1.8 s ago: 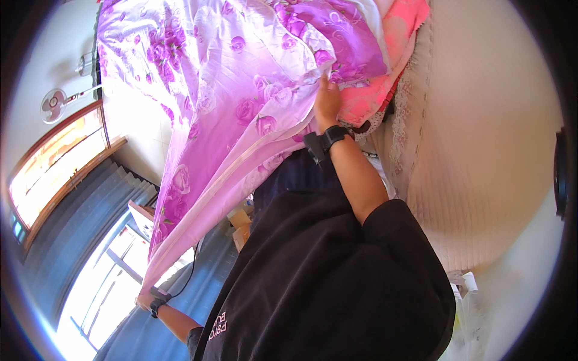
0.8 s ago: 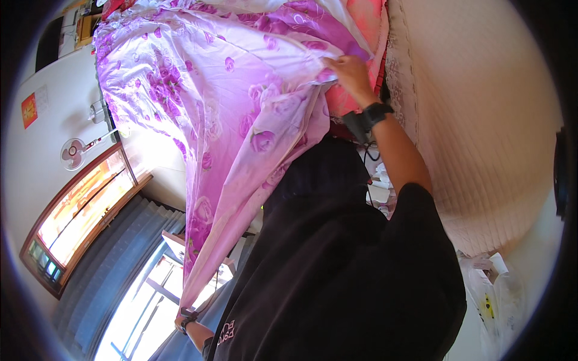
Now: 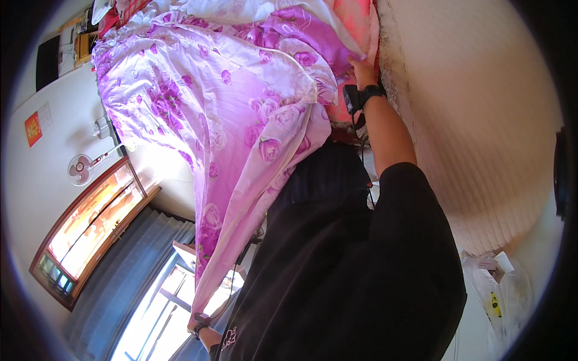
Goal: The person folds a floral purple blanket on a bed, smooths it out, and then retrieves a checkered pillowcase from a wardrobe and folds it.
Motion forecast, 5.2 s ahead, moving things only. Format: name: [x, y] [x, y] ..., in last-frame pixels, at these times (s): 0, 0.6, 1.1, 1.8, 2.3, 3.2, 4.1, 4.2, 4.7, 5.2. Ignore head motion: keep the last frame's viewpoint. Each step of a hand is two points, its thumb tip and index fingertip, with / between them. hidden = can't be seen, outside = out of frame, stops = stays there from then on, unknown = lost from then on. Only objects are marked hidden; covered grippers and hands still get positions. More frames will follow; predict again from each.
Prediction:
purple floral blanket: [230, 104] [218, 104] [205, 107] [172, 127] [129, 323] hidden hidden hidden hidden [28, 117]
left hand: [199, 315]/[201, 320] [206, 320]/[203, 326] [214, 314]/[205, 319] [180, 277]/[177, 283] [218, 356]/[220, 357] outside unknown
right hand: [348, 56]/[349, 60] [371, 50]/[375, 47] [364, 55]/[367, 52] outside unknown

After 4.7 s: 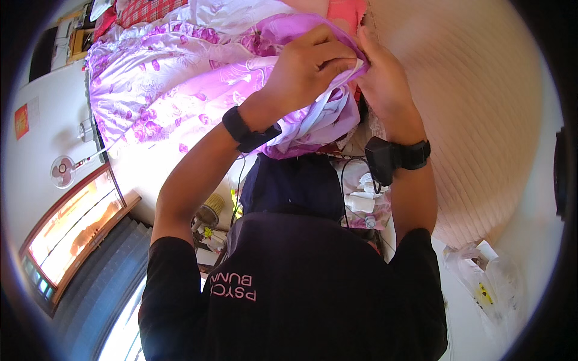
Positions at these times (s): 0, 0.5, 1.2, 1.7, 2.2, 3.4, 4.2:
purple floral blanket: [217, 81] [205, 96] [187, 92] [170, 82] [174, 61] [229, 82] [268, 80]
left hand: [349, 64]/[349, 56] [381, 58]/[364, 48] [192, 122]/[196, 112] [142, 137]/[144, 136] [101, 51]/[100, 50] [218, 50]/[213, 37] [360, 13]/[365, 6]
right hand: [361, 35]/[342, 39] [372, 68]/[357, 50] [418, 47]/[417, 41] [459, 81]/[462, 79] [464, 71]/[463, 70] [458, 43]/[467, 44] [376, 9]/[383, 1]

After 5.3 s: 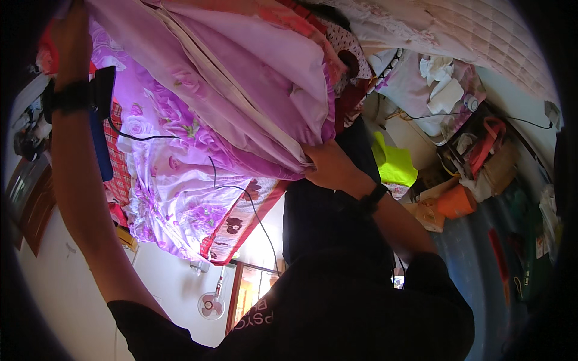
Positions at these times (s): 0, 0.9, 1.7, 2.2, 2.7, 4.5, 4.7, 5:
purple floral blanket: [199, 126] [203, 125] [216, 141] [209, 175] [216, 151] [251, 122] [259, 127] [241, 138]
right hand: [304, 171]/[301, 149] [390, 154]/[390, 140] [403, 157]/[413, 157] [388, 221]/[382, 216] [273, 9]/[283, 24] [415, 52]/[419, 47] [410, 67]/[411, 62] [355, 109]/[353, 110]

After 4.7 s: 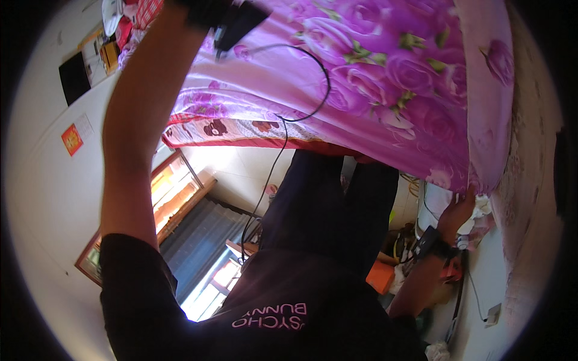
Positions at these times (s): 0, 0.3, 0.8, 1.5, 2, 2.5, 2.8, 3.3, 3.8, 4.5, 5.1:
purple floral blanket: [316, 77] [294, 69] [286, 55] [287, 50] [275, 67] [256, 54] [256, 54] [245, 53] [230, 67] [247, 74] [237, 61]
left hand: outside [208, 119]/[209, 121] [209, 103]/[219, 106] [208, 97]/[209, 100] [205, 120]/[205, 122] [198, 130]/[200, 134] [178, 118]/[174, 118] [167, 107]/[165, 108] [150, 94]/[147, 95] [148, 121]/[151, 124] [123, 85]/[123, 83]
right hand: [470, 190]/[471, 185] [417, 168]/[411, 163] [349, 114]/[350, 112] [364, 109]/[367, 105] [364, 138]/[371, 138] [283, 120]/[283, 130] [208, 88]/[205, 76] [178, 76]/[178, 71] [161, 58]/[155, 54] [154, 70]/[152, 68] [143, 42]/[144, 37]

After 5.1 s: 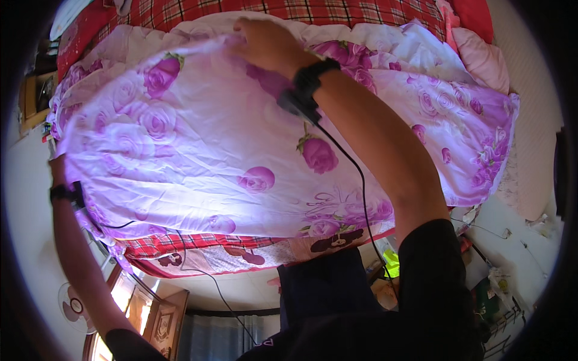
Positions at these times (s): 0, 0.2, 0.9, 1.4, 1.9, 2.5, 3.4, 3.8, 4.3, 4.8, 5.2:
purple floral blanket: [266, 135] [281, 134] [295, 122] [243, 72] [243, 72] [243, 72] [243, 72] [243, 72] [231, 117] [175, 147] [155, 156]
left hand: [58, 154]/[58, 151] [129, 89]/[124, 72] [196, 29]/[195, 20] [262, 114]/[256, 92] [256, 294]/[249, 285] [199, 332]/[187, 328] [114, 309]/[109, 305] [79, 261]/[76, 256] [53, 206]/[52, 200] [57, 126]/[58, 116] [50, 150]/[67, 140]
right hand: [233, 43]/[240, 32] [322, 70]/[319, 51] [405, 44]/[409, 40] [342, 81]/[347, 60] [478, 301]/[479, 256] unknown

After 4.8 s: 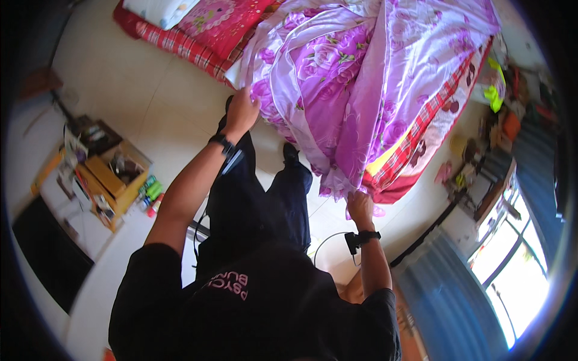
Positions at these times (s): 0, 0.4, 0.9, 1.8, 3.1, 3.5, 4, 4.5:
purple floral blanket: [366, 77] [350, 96] [334, 90] [330, 80] [346, 92] [368, 86] [367, 80] [352, 85]
left hand: [258, 98]/[252, 89] [292, 106]/[286, 105] [263, 90]/[256, 90] [276, 32]/[271, 26] [325, 0]/outside [360, 24]/[354, 15] outside [312, 24]/[307, 23]
right hand: [350, 194]/[355, 199] [257, 126]/[256, 137] [234, 104]/[235, 115] [223, 107]/[226, 113] [215, 112]/[220, 119] [213, 111]/[214, 113] [215, 109]/[217, 115] [216, 99]/[221, 107]

